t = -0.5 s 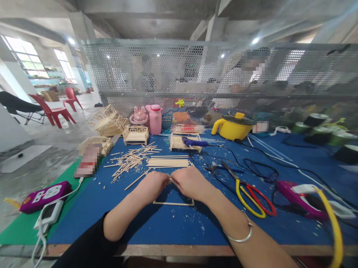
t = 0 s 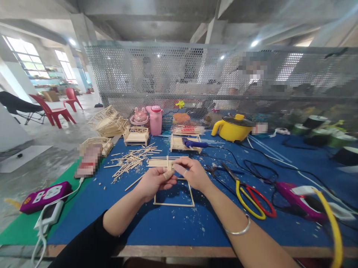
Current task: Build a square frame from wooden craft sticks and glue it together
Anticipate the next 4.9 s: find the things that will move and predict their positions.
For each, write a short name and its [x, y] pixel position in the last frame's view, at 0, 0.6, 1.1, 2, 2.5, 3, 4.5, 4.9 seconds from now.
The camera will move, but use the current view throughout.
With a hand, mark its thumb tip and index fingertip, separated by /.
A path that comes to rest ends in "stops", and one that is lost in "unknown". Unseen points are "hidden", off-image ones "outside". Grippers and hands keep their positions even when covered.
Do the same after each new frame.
bunch of short wooden sticks: [168, 167] [168, 172] [169, 172] [168, 175] [172, 171] [169, 173] [166, 172] [165, 171]
left hand: [195, 175]/[194, 179] [197, 178]/[196, 183] [195, 176]/[195, 181] [197, 180]/[195, 186] [196, 191]/[199, 182] [198, 183]/[197, 175] [195, 179]/[193, 178] [194, 178]/[192, 178]
right hand: [194, 169]/[190, 170] [190, 174]/[187, 174] [189, 173]/[188, 172] [187, 176]/[189, 178] [190, 173]/[192, 176] [187, 177]/[189, 180] [212, 168]/[211, 168] [240, 186]/[243, 189]

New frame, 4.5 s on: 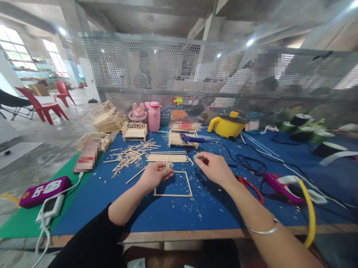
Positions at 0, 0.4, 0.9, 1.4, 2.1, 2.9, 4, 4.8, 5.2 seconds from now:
bunch of short wooden sticks: [167, 165] [166, 164] [167, 163] [169, 164] [173, 167] [177, 173] [176, 175] [172, 169] [174, 173]
blue-handled cutting pliers: hidden [212, 165] [228, 146] [199, 156] [203, 159] [198, 180] [192, 181] [185, 174] [188, 179]
left hand: [195, 171]/[192, 171] [194, 171]/[192, 171] [194, 170]/[193, 169] [199, 177]/[200, 173] [200, 175]/[199, 174] [203, 183]/[201, 184] [202, 182]/[200, 184] [194, 173]/[194, 182] [198, 181]/[196, 185]
right hand: [211, 161]/[210, 161] [236, 179]/[238, 181] [247, 159]/[247, 161] [217, 171]/[219, 171] [229, 190]/[216, 158] [238, 193]/[208, 174] [223, 192]/[208, 186] [219, 188]/[208, 171] [221, 190]/[205, 181]

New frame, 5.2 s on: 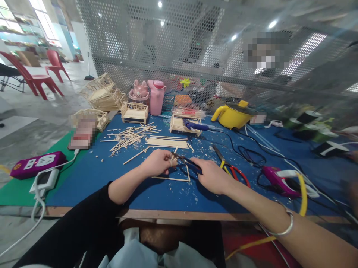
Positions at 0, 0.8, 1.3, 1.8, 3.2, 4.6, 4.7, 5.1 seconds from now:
bunch of short wooden sticks: [173, 156] [173, 153] [168, 147] [176, 156] [161, 143] [171, 148] [171, 151] [179, 153]
blue-handled cutting pliers: [187, 163] [187, 163] [189, 156] [196, 169] [209, 156] [215, 155] stops
left hand: [198, 166]/[195, 169] [199, 157]/[189, 171] [193, 147]/[192, 160] [195, 157]/[200, 161] [184, 145]/[187, 147] [195, 153]/[193, 155] [192, 153]/[193, 157] [198, 152]/[204, 160]
right hand: [220, 176]/[205, 167] [218, 176]/[205, 168] [222, 172]/[214, 169] [232, 183]/[225, 180] [230, 168]/[230, 160] [200, 153]/[197, 155] [202, 150]/[199, 152] [200, 151]/[197, 155]

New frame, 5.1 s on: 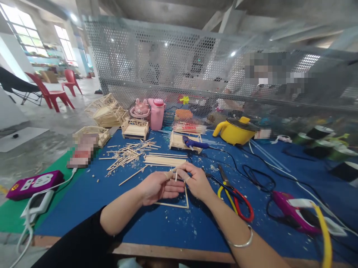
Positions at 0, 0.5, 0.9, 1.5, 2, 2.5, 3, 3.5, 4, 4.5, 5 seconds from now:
bunch of short wooden sticks: [175, 175] [173, 176] [172, 175] [173, 172] [170, 171] [165, 179] [170, 182] stops
left hand: [195, 174]/[202, 182] [199, 176]/[200, 186] [198, 176]/[205, 185] [198, 180]/[198, 187] [196, 175]/[194, 179] [185, 185]/[185, 189] [183, 178]/[184, 181] [181, 184]/[184, 185] [182, 184]/[180, 181] [180, 189]/[180, 191] [177, 191]/[181, 189]
right hand: [197, 173]/[194, 177] [197, 175]/[193, 177] [191, 184]/[191, 174] [192, 183]/[191, 174] [201, 175]/[195, 171] [199, 188]/[195, 190] [198, 186]/[195, 188] [197, 188]/[190, 187] [197, 189]/[195, 190] [191, 190]/[189, 190] [202, 187]/[190, 181]

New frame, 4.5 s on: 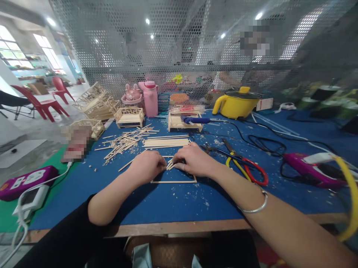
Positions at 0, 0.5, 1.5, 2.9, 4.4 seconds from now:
scissors with yellow and red handles: [240, 162] [240, 162] [240, 162] [240, 162] [231, 163]
short wooden stick: hidden [170, 160] [171, 160] [170, 158] [167, 151]
left hand: [183, 170]/[184, 172] [180, 171]/[184, 170] [180, 174]/[186, 173] [192, 161]/[188, 168] [194, 160]/[183, 171]
right hand: [195, 169]/[193, 169] [206, 163]/[193, 160] [197, 169]/[199, 172] [202, 160]/[198, 163] [255, 161]/[265, 175]

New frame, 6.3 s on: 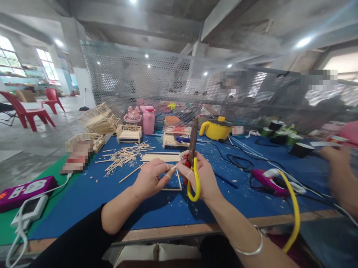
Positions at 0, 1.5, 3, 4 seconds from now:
scissors with yellow and red handles: [192, 165] [190, 178] stops
left hand: [193, 175]/[193, 177] [192, 171]/[194, 169] [191, 170]/[193, 173] [191, 174]/[196, 173]
right hand: [195, 168]/[202, 159] [195, 190]/[197, 171] [196, 188]/[199, 169] [195, 187]/[198, 173]

